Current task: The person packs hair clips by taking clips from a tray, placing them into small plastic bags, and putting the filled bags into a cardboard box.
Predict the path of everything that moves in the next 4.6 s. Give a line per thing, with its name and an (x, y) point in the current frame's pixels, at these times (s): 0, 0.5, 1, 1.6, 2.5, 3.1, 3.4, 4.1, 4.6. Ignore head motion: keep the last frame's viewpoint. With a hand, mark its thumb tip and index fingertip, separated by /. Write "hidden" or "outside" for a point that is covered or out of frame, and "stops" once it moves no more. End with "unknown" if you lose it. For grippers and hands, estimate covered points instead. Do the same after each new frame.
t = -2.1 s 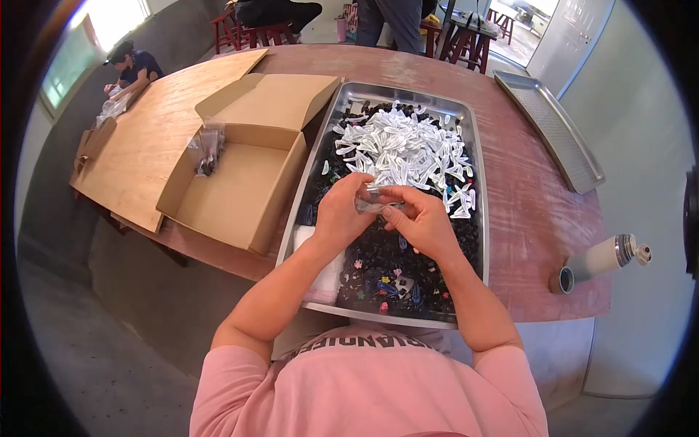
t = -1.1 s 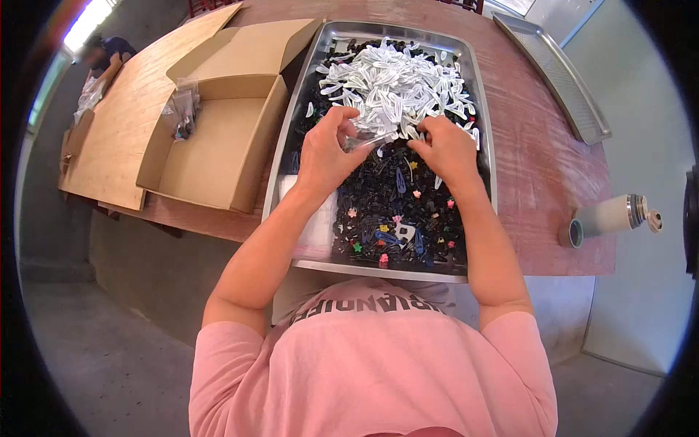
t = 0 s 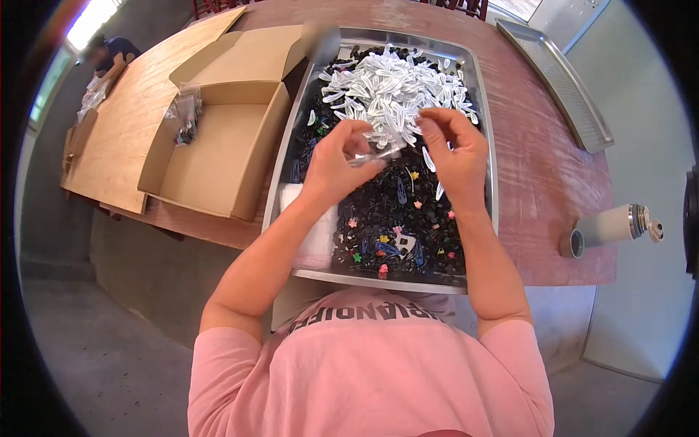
small clear plastic bag: (374, 153) (363, 138) (368, 141) (372, 151) (374, 151) (367, 152) (341, 131) (348, 130) (352, 139)
small black hair clip: hidden hidden hidden hidden hidden hidden hidden (372, 188) (407, 123)
left hand: (380, 167)/(369, 131) (373, 154)/(357, 123) (372, 158)/(358, 125) (378, 165)/(365, 131) (373, 163)/(363, 129) (383, 172)/(375, 139) (357, 135)/(366, 122) (364, 141)/(363, 127) (367, 150)/(354, 123)
right hand: (422, 123)/(421, 115) (397, 174)/(394, 163) (397, 160)/(394, 149) (397, 145)/(399, 129) (411, 160)/(411, 154) (418, 128)/(415, 117) (381, 189)/(375, 172) (380, 194)/(375, 189) (407, 134)/(411, 129)

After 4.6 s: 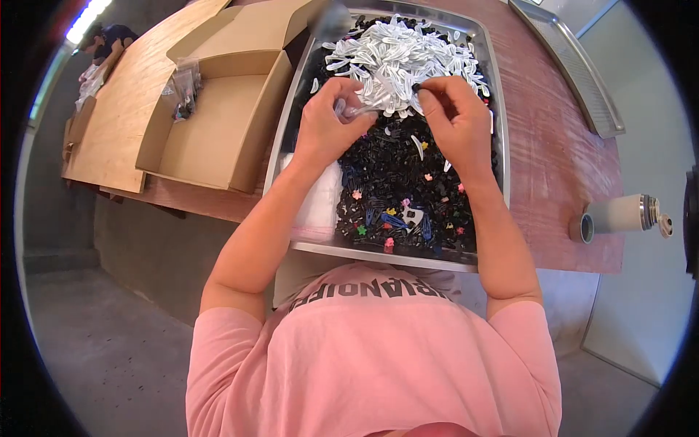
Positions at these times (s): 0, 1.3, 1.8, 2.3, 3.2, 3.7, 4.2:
small clear plastic bag: (357, 105) (363, 110) (385, 120) (363, 112) (354, 101) (378, 114) (354, 101)
pale pink flower hair clip: (357, 194) (357, 194) (357, 194) (357, 194) (382, 138) (401, 99) (351, 103)
small black hair clip: hidden (383, 138) (390, 114) hidden hidden hidden hidden
left hand: (373, 117)/(359, 88) (374, 122)/(365, 92) (384, 138)/(377, 105) (380, 126)/(369, 97) (368, 113)/(355, 85) (378, 128)/(367, 96) (369, 105)/(369, 87)
right hand: (416, 100)/(421, 95) (391, 146)/(390, 136) (404, 106)/(408, 96) (416, 96)/(416, 89) (362, 186)/(361, 177) (403, 104)/(410, 93) (405, 101)/(408, 93)

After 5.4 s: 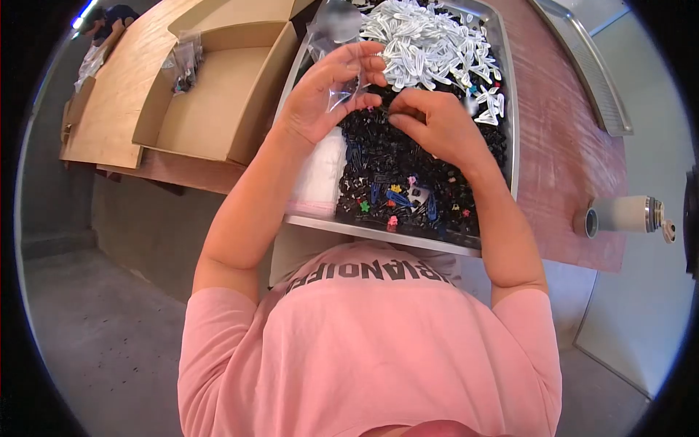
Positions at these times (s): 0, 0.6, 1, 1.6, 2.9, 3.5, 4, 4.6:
small clear plastic bag: (340, 71) (340, 73) (340, 73) (350, 79) (394, 87) (394, 85) stops
green flower hair clip: (365, 205) (365, 205) hidden hidden (393, 88) (396, 84) (401, 88) (403, 87)
left hand: (354, 70)/(378, 50) (355, 69)/(379, 51) (358, 69)/(379, 52) (368, 71)/(379, 52) (400, 116)/(398, 52) (394, 90)/(395, 75) (392, 88)/(392, 75) (387, 79)/(387, 70)
right hand: (396, 121)/(397, 113) (382, 206)/(371, 193) (370, 200)/(365, 189) (370, 153)/(364, 143) (407, 84)/(408, 70) (407, 82)/(408, 72) (410, 78)/(409, 71) (410, 79)/(408, 79)

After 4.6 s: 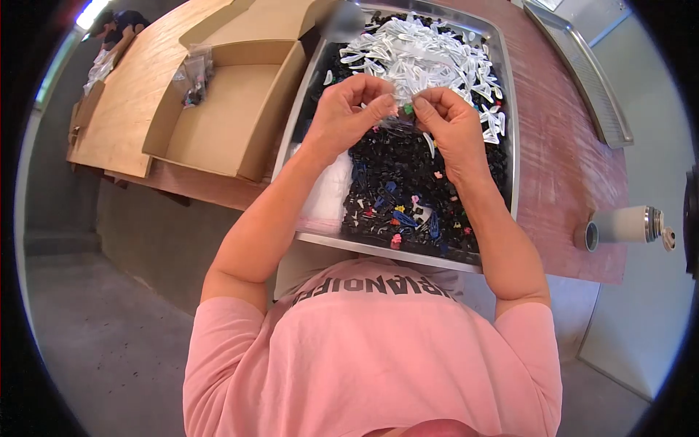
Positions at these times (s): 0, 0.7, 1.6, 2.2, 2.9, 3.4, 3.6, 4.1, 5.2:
small clear plastic bag: (404, 106) (199, 80) (192, 89) (187, 88) (182, 89) stops
green flower hair clip: (407, 109) (210, 91) (195, 101) hidden hidden hidden hidden hidden hidden
left hand: (393, 102)/(392, 93) (198, 90)/(198, 90) (187, 103)/(178, 107) (196, 106)/(182, 112) (176, 80)/(149, 61) unknown
right hand: (414, 101)/(412, 101) (418, 101)/(413, 100) (419, 101)/(417, 102) (414, 104)/(412, 105) (538, 223)/(527, 140) (554, 378)/(607, 320) (554, 405)/(607, 370) unknown

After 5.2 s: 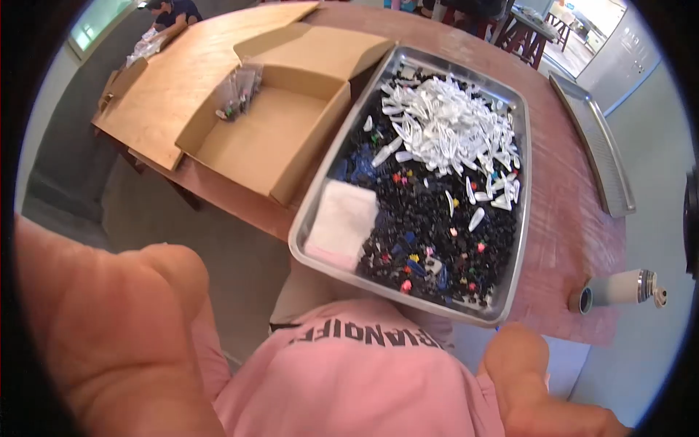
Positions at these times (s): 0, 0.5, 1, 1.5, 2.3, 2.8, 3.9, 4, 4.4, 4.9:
small clear plastic bag: hidden hidden hidden hidden (355, 225) (353, 221) (389, 178) (392, 179) (387, 194) (390, 161)

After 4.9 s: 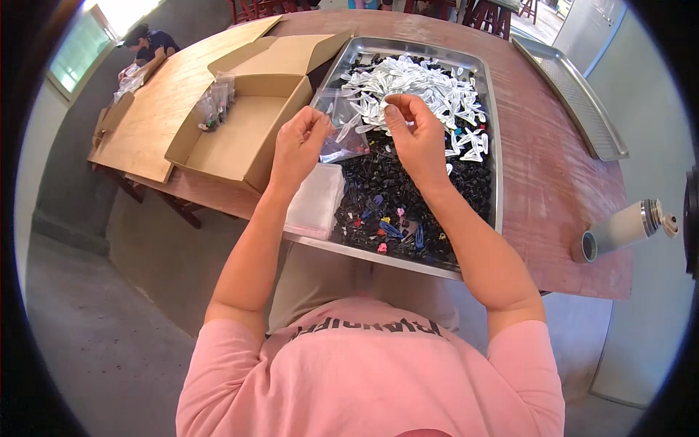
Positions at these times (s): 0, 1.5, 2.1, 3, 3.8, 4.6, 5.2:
small clear plastic bag: (342, 129) (339, 152) (340, 139) (343, 148) (348, 143) stops
left hand: (327, 121)/(326, 129) (341, 144)/(333, 142) (327, 133)/(336, 138) (327, 134)/(343, 137) (322, 130)/(338, 137) (319, 129)/(338, 135) (331, 135)/(340, 142)
right hand: (386, 109)/(387, 103) (354, 156)/(358, 148) (353, 153)/(355, 146) (356, 151)/(351, 141) (365, 142)/(362, 133) stops

